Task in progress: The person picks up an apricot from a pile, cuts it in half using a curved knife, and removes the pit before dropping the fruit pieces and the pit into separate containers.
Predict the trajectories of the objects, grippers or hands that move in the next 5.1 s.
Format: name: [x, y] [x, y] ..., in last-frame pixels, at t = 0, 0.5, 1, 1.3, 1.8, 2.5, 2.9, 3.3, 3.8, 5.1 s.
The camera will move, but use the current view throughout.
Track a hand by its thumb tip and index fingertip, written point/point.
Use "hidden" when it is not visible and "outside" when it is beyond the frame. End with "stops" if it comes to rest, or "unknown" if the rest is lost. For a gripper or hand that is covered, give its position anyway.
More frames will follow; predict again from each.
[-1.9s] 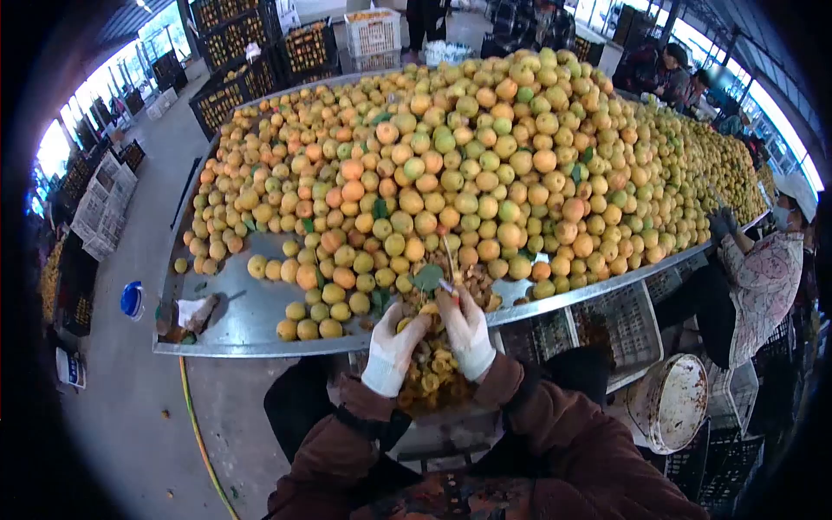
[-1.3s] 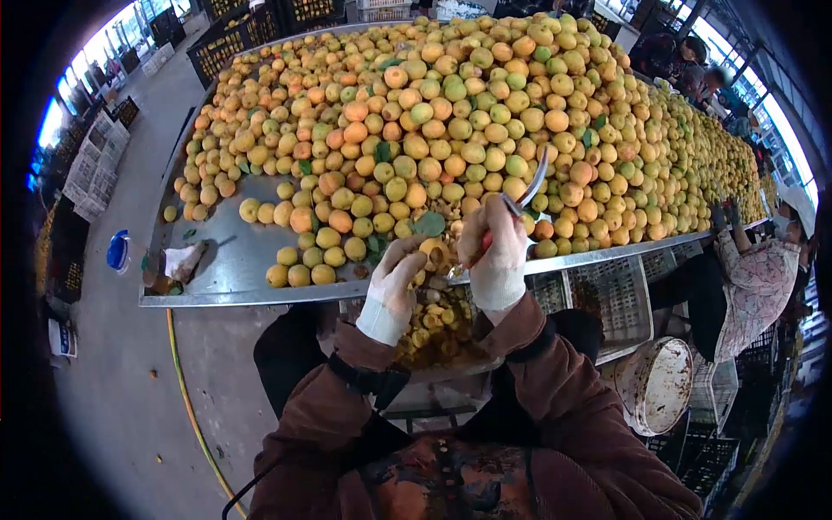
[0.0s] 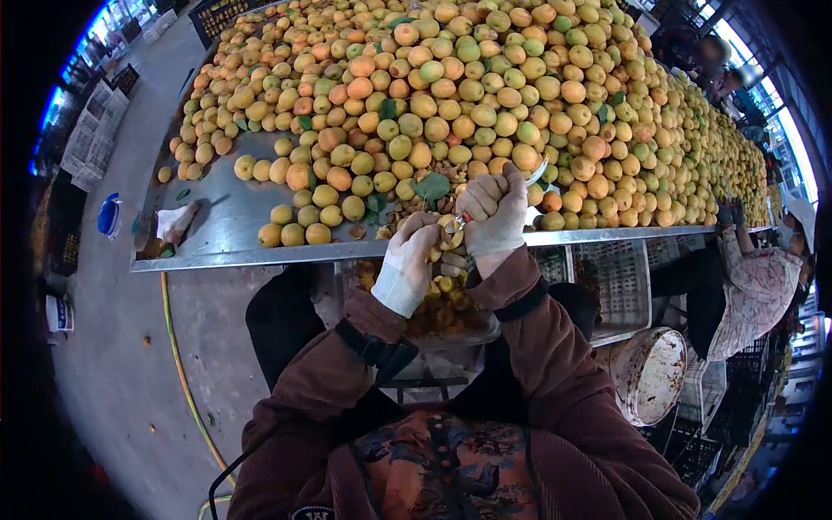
curved knife with red handle: [520, 191] [410, 242] [470, 177] [501, 169] [492, 171] [418, 205] [419, 205] [414, 211] [409, 233] [466, 190]
split yellow apricot: [449, 231] [421, 219] [393, 206] [432, 282] hidden hidden hidden hidden hidden hidden
yellow-orange apricot: [352, 208] [352, 208] [352, 208] [352, 208] [370, 205] [401, 201] [405, 202] [405, 199] [379, 219] [427, 231]
left hand: [440, 254]/[438, 234] [401, 215]/[405, 209] [400, 231]/[391, 204] [432, 281]/[431, 276] [361, 219]/[347, 192] [401, 226]/[405, 194] [407, 219]/[406, 183] [404, 219]/[405, 185] [383, 234]/[340, 154] [427, 258]/[418, 215]
right hand: [513, 163]/[508, 197] [426, 244]/[424, 218] [447, 192]/[452, 189] [476, 181]/[480, 182] [481, 192]/[473, 190] [421, 227]/[411, 232] [415, 236]/[419, 222] [413, 236]/[419, 218] [409, 255]/[418, 240] [444, 204]/[447, 203]

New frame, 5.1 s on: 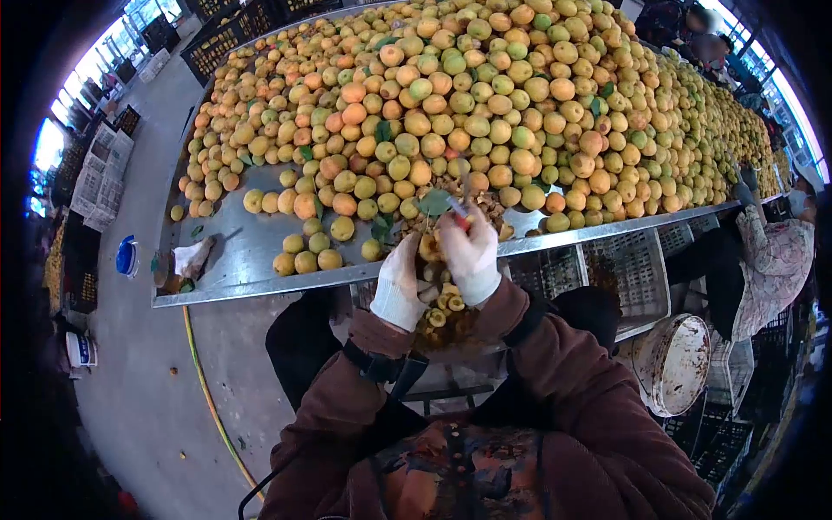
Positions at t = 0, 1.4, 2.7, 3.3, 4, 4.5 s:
curved knife with red handle: [462, 204] [450, 210] [416, 239] [486, 174] [431, 214] [434, 209]
yellow-orange apricot: [430, 247] [405, 239] hidden hidden hidden hidden
small yellow-green apricot: hidden hidden [366, 249] [366, 249] [404, 227] [406, 230]
left hand: [433, 273]/[420, 233] [418, 238]/[412, 234] [407, 243]/[406, 231] [440, 282]/[432, 265] [403, 247]/[398, 210] [407, 247]/[405, 211]
right hand: [442, 221]/[445, 219] [438, 229]/[437, 225] [419, 260]/[427, 224] [470, 183]/[477, 184] [429, 240]/[420, 237] [433, 238]/[433, 229]

